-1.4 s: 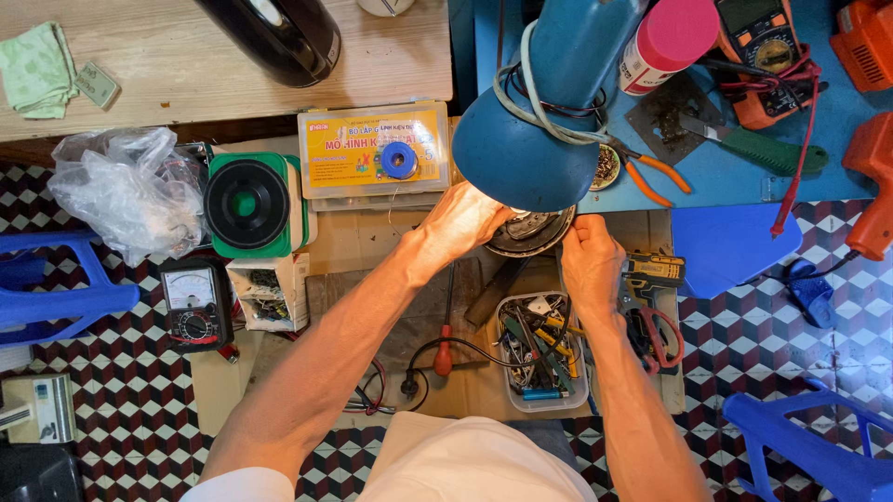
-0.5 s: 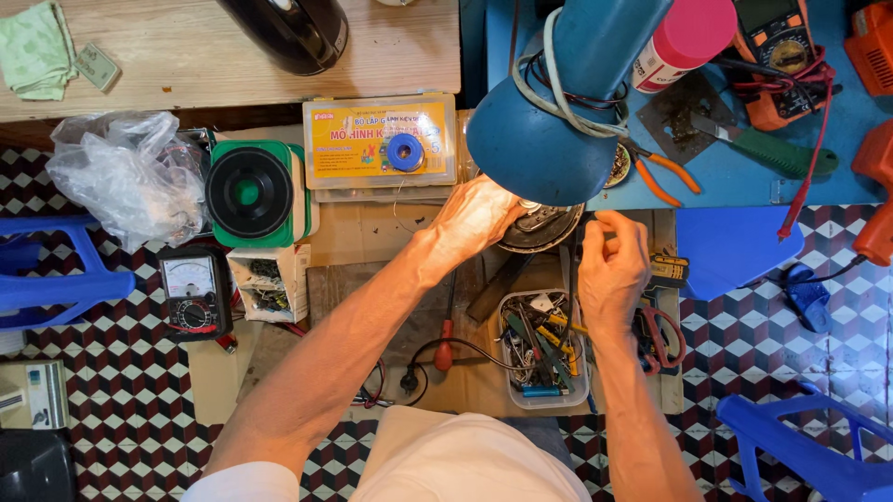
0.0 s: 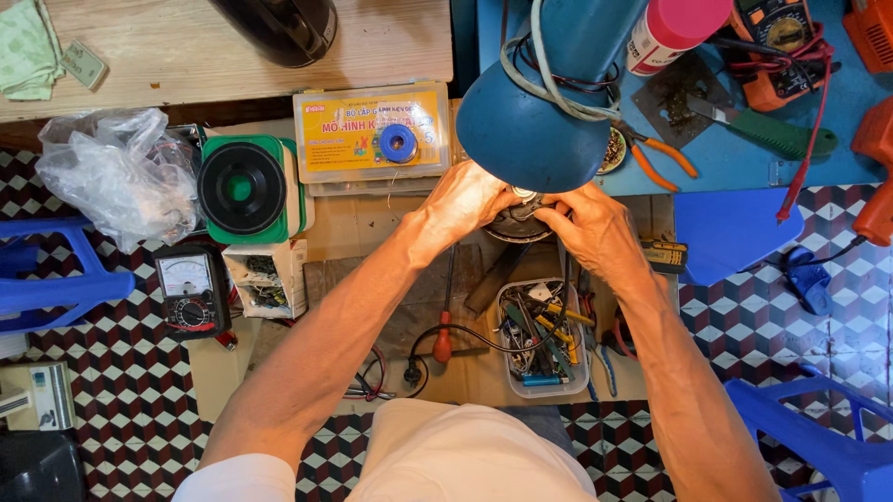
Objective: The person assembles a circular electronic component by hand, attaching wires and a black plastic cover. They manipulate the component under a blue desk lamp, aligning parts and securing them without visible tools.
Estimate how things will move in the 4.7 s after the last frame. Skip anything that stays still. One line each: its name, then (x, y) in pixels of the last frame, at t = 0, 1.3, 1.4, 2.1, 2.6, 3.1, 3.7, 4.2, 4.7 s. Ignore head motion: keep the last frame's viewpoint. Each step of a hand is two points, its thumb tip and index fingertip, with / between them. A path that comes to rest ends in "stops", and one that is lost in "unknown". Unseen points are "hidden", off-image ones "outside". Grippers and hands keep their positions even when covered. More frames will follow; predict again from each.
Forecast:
black power cord with plug: (507, 349) (507, 349) (507, 349) (506, 373) (505, 376) (504, 356) (504, 362) stops
left hand: (524, 198)/(533, 173) (526, 209)/(540, 166) (526, 214)/(540, 164) (529, 217)/(535, 165) (530, 216)/(534, 167) (529, 217)/(532, 154) (528, 221)/(533, 155) (526, 221)/(538, 149) (523, 215)/(538, 150)
right hand: (541, 217)/(548, 198) (563, 213)/(572, 199) (582, 208)/(588, 202) (564, 228)/(562, 225) (565, 229)/(559, 225) (585, 204)/(587, 200) (552, 210)/(557, 198) (549, 213)/(559, 206) (544, 208)/(556, 206)

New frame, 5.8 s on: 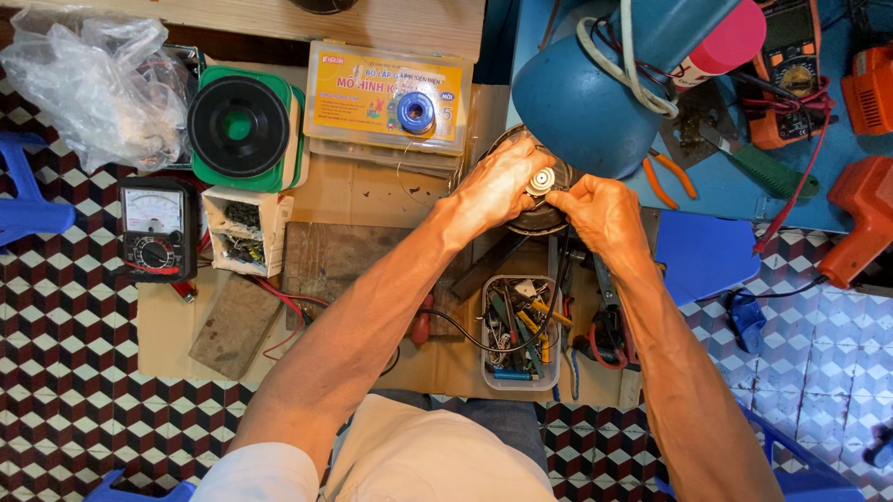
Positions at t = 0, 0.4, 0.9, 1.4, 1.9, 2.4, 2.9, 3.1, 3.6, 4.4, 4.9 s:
left hand: (527, 206)/(555, 157) (532, 192)/(556, 144) (525, 205)/(557, 143) (530, 206)/(556, 139) (535, 206)/(564, 141) (532, 153)/(563, 138) (529, 157)/(556, 140) (528, 167)/(557, 142) (538, 190)/(559, 132) (544, 175)/(559, 138) (535, 174)/(554, 143)
right hand: (551, 196)/(569, 208) (546, 199)/(573, 208) (548, 199)/(571, 195) (548, 203)/(574, 197) (549, 203)/(573, 208) (555, 191)/(574, 196) (559, 192)/(561, 181) (566, 198)/(563, 189) (567, 186)/(564, 171) (575, 194)/(557, 184) (572, 190)/(558, 179)

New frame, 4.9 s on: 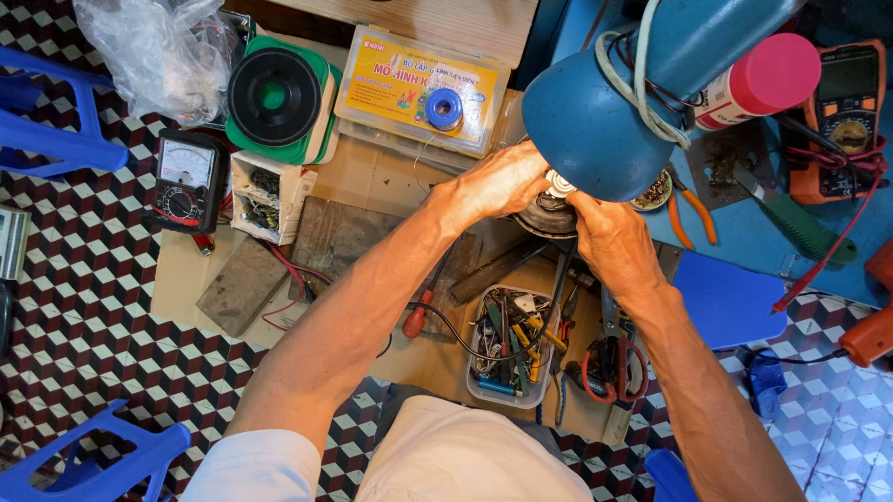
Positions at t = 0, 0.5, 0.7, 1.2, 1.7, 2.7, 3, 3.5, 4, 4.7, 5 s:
round black kettle base with white connector: (557, 185) (557, 184) (557, 185) (554, 187) (553, 187) (558, 191) (559, 193) (563, 196) (563, 197) (577, 197) (583, 197)
black power cord with plug: (498, 358) (497, 357) (497, 358) (498, 354) (497, 350) (497, 355) (499, 357) (506, 356) (503, 353) (521, 375) (531, 373)
left hand: (549, 189)/(573, 160) (554, 210)/(580, 142) (556, 208)/(577, 147) (556, 199)/(577, 156) (558, 200)/(574, 162) (560, 200)/(574, 158) (564, 200)/(576, 161) (569, 204)/(575, 159) (565, 194)/(576, 167) (582, 183)/(592, 158) (583, 183)/(592, 160)
right hand: (582, 212)/(570, 198) (581, 201)/(580, 192) (579, 204)/(578, 191) (573, 214)/(572, 203) (573, 216)/(567, 211) (593, 217)/(588, 231) (576, 215)/(575, 234) (576, 206)/(572, 225) (584, 240)/(588, 230) (594, 248)/(589, 243) (602, 247)/(594, 239)

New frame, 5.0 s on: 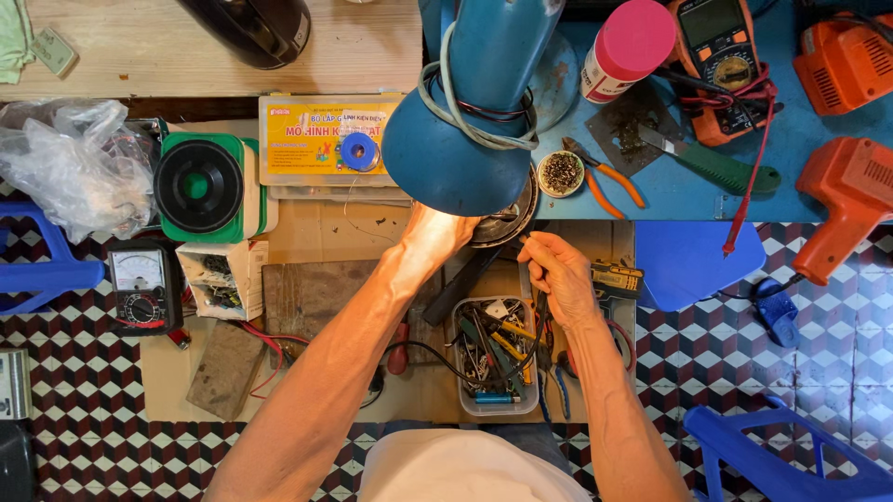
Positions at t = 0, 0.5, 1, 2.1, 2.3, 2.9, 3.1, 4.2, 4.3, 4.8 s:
black power cord with plug: (497, 382) (502, 375) (497, 376) (483, 391) (479, 394) (488, 383) (488, 381) (486, 385) stops
left hand: (487, 192)/(488, 169) (491, 193)/(492, 171) (489, 191)/(490, 170) (485, 200)/(489, 167) (480, 199)/(492, 166) (441, 231)/(420, 216) (473, 231)/(464, 225) (485, 217)/(488, 212) stops
right hand: (533, 243)/(525, 236) (525, 239)/(517, 237) (526, 234)/(517, 236) (497, 219)/(504, 219) (496, 213)/(507, 207) (491, 219)/(505, 224) (488, 221)/(499, 226) (504, 231)/(511, 223) (500, 230)/(508, 221) (500, 222)/(507, 217)

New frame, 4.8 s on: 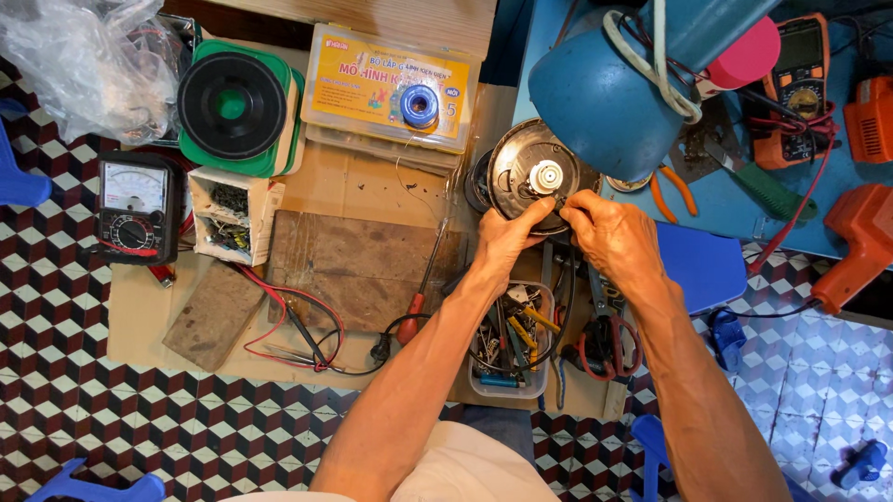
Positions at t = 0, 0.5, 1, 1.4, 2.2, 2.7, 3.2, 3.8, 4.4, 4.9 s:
round black kettle base with white connector: (544, 177) (547, 177) (549, 180) (554, 184) stops
black power cord with plug: (519, 370) (524, 362) (527, 355) (537, 371) (541, 375) (540, 367) (539, 363) (533, 369) (537, 366) (537, 356)
left hand: (545, 205)/(542, 200) (551, 205)/(550, 205) (553, 204)/(552, 200) (557, 207)/(559, 202) (560, 210)/(563, 205) (556, 209)/(559, 205) (559, 208)/(557, 205) (555, 206)/(555, 204) (540, 204)/(552, 206) (540, 204)/(548, 205)
right hand: (565, 208)/(569, 206) (565, 213)/(568, 210) (581, 212)/(578, 211) (597, 238)/(570, 246) (592, 239)/(580, 233) (579, 216)/(569, 220) (572, 215)/(567, 225) (569, 215)/(566, 225) (571, 211)/(568, 224) (571, 216)/(602, 217)

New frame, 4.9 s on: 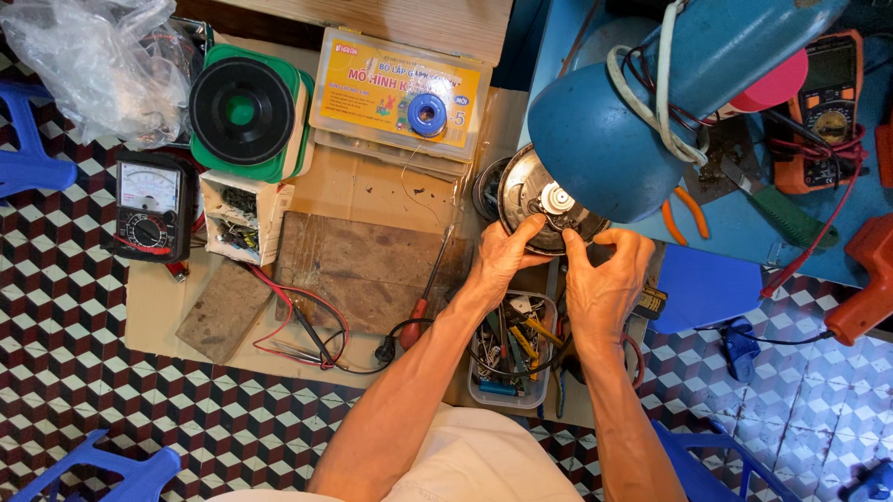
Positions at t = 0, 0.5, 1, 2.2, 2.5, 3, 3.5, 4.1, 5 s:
round black kettle base with white connector: (554, 199) (555, 198) (554, 196) (555, 197) (554, 199) (553, 201) (535, 212) (516, 220) (516, 242)
left hand: (538, 217)/(547, 216) (540, 215)/(545, 216) (542, 217)/(548, 220) (541, 217)/(540, 224) (543, 223)/(552, 227) (548, 222)/(548, 221) (528, 237)/(536, 224) (515, 251)/(522, 238) (508, 272)/(519, 259)
right hand: (568, 233)/(600, 236) (560, 235)/(569, 232) (567, 233)/(565, 216) (563, 234)/(562, 223) (565, 244)/(554, 225) (595, 253)/(589, 228) (582, 268)/(565, 279) (568, 279)/(556, 270) (571, 298)/(560, 286)

